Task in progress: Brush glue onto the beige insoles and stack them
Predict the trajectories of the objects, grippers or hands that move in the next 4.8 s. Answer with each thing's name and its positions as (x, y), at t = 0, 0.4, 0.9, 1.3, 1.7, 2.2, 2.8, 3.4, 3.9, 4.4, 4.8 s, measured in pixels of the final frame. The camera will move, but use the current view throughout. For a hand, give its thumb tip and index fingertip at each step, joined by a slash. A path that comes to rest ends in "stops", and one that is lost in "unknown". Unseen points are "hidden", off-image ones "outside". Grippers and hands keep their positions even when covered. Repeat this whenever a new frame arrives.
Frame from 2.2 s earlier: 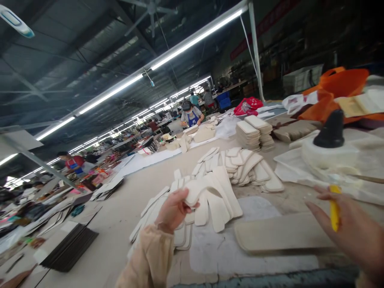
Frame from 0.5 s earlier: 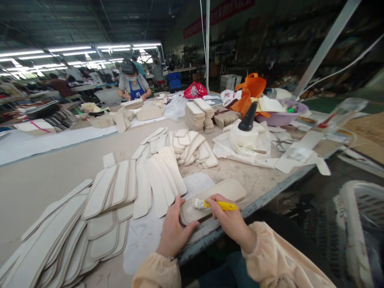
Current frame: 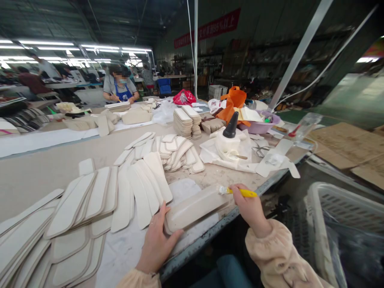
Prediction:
yellow-handled glue brush: (238, 192) (200, 216) (229, 195) (224, 204) (205, 223) (210, 205) (200, 215) (233, 197) (223, 205) (236, 207) (233, 208)
left hand: (177, 228)/(164, 203) (179, 230)/(163, 203) (177, 227)/(164, 202) (178, 228)/(163, 203) (179, 230)/(162, 203) (180, 232)/(162, 203) (179, 231)/(161, 203) (178, 227)/(160, 202) (177, 227)/(161, 203) (161, 229)/(156, 213) (147, 226)/(146, 216)
right hand: (232, 186)/(230, 192) (195, 210)/(194, 219) (224, 190)/(223, 198) (218, 202)/(218, 203) (196, 218)/(194, 227) (201, 201)/(200, 209) (194, 208)/(192, 216) (226, 192)/(223, 192) (216, 205)/(214, 203) (227, 204)/(223, 199) (225, 208)/(222, 201)

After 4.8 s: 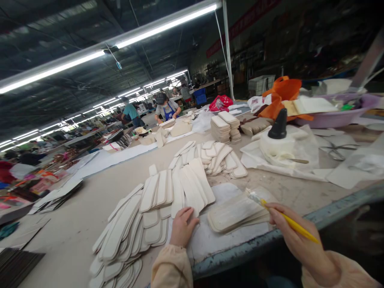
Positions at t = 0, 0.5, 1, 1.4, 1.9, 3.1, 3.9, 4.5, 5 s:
yellow-handled glue brush: (282, 215) (286, 205) (269, 210) (262, 224) (287, 218) (276, 182) (273, 186) (272, 188) (272, 191)
white insole strip: hidden (201, 185) (236, 213) (235, 212) (242, 212) (237, 200) (240, 204) (238, 208) (238, 210)
white insole strip: (191, 190) (187, 192) (198, 164) (188, 203) stops
left hand: (196, 218)/(194, 210) (177, 208)/(177, 204) (176, 193)/(172, 193) (177, 205)/(169, 201) (209, 209)/(206, 208) (212, 207)/(213, 209) (217, 211)/(215, 213) (216, 210)/(215, 214) (216, 210)/(215, 210)
right hand: (272, 214)/(267, 207) (274, 205)/(271, 196) (255, 220)/(261, 208) (261, 227)/(253, 223) (273, 219)/(279, 214) (262, 184)/(268, 180) (263, 188)/(265, 183) (267, 192)/(266, 187) (267, 194)/(266, 190)

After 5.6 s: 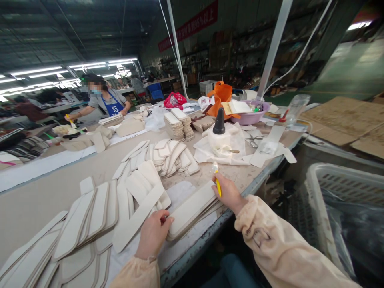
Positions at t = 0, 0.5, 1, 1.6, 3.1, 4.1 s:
yellow-handled glue brush: (217, 182) (217, 183) (194, 207) (222, 187) (213, 178) (214, 175)
beige insole: (192, 210) (192, 210) (192, 210) (192, 210) (201, 228) (209, 223)
white insole strip: (192, 209) (192, 209) (191, 211) (190, 208) (199, 225) (208, 222)
left hand: (170, 217)/(169, 215) (169, 218)/(169, 216) (170, 218)/(170, 216) (170, 217)/(169, 217) (200, 241)/(202, 236) (221, 255)/(227, 254)
right hand: (216, 187)/(213, 182) (216, 187)/(212, 182) (189, 221)/(190, 210) (214, 191)/(217, 187) (198, 182)/(208, 178) (202, 180)/(211, 175)

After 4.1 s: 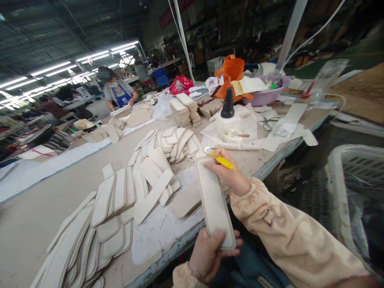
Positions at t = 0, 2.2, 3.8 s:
yellow-handled glue brush: (220, 159) (222, 163) (201, 192)
beige insole: (215, 203) (90, 204) (90, 204)
white insole strip: (215, 202) (90, 204) (90, 204)
left hand: (226, 230)/(231, 229) (91, 211)/(76, 213) (187, 216)/(172, 195)
right hand: (207, 164)/(217, 159) (212, 164)/(214, 162) (197, 189)/(196, 194)

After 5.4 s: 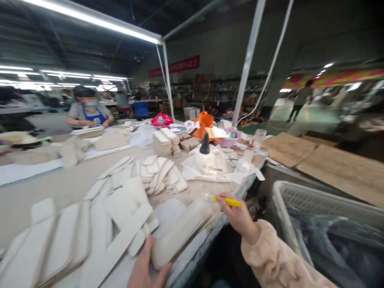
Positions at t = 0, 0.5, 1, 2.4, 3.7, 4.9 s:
yellow-handled glue brush: (224, 200) (202, 227) (184, 233) (176, 232) (203, 221) (190, 222)
right hand: (216, 200)/(214, 203) (194, 227)/(197, 229) (178, 229)/(180, 246) (175, 224)/(179, 241) (196, 223)/(195, 222) (183, 219)/(186, 233)

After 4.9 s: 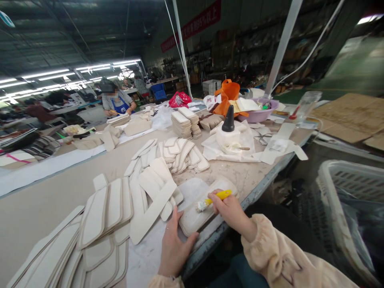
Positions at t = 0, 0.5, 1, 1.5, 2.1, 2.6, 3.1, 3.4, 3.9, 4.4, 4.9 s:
yellow-handled glue brush: (214, 198) (236, 180) (234, 198) (248, 186) (243, 184) (235, 186) (235, 185) stops
white insole strip: (153, 211) (153, 211) (153, 211) (157, 205) (205, 212) (209, 199) (206, 200) (205, 200) (206, 200) (205, 202) (204, 204)
left hand: (192, 232)/(174, 207) (190, 228)/(175, 207) (191, 235)/(178, 211) (152, 224)/(149, 215) (186, 220)/(186, 225) (175, 205)/(177, 202) (188, 234)/(174, 214) (187, 230)/(178, 214) stops
right hand: (207, 196)/(210, 208) (231, 177)/(232, 188) (227, 198)/(222, 196) (244, 185)/(239, 183) (236, 192)/(238, 184) (223, 188)/(233, 184) (223, 186)/(232, 183) (222, 187)/(231, 183) (222, 186)/(231, 183) (228, 183)/(232, 182) (229, 184)/(230, 181)

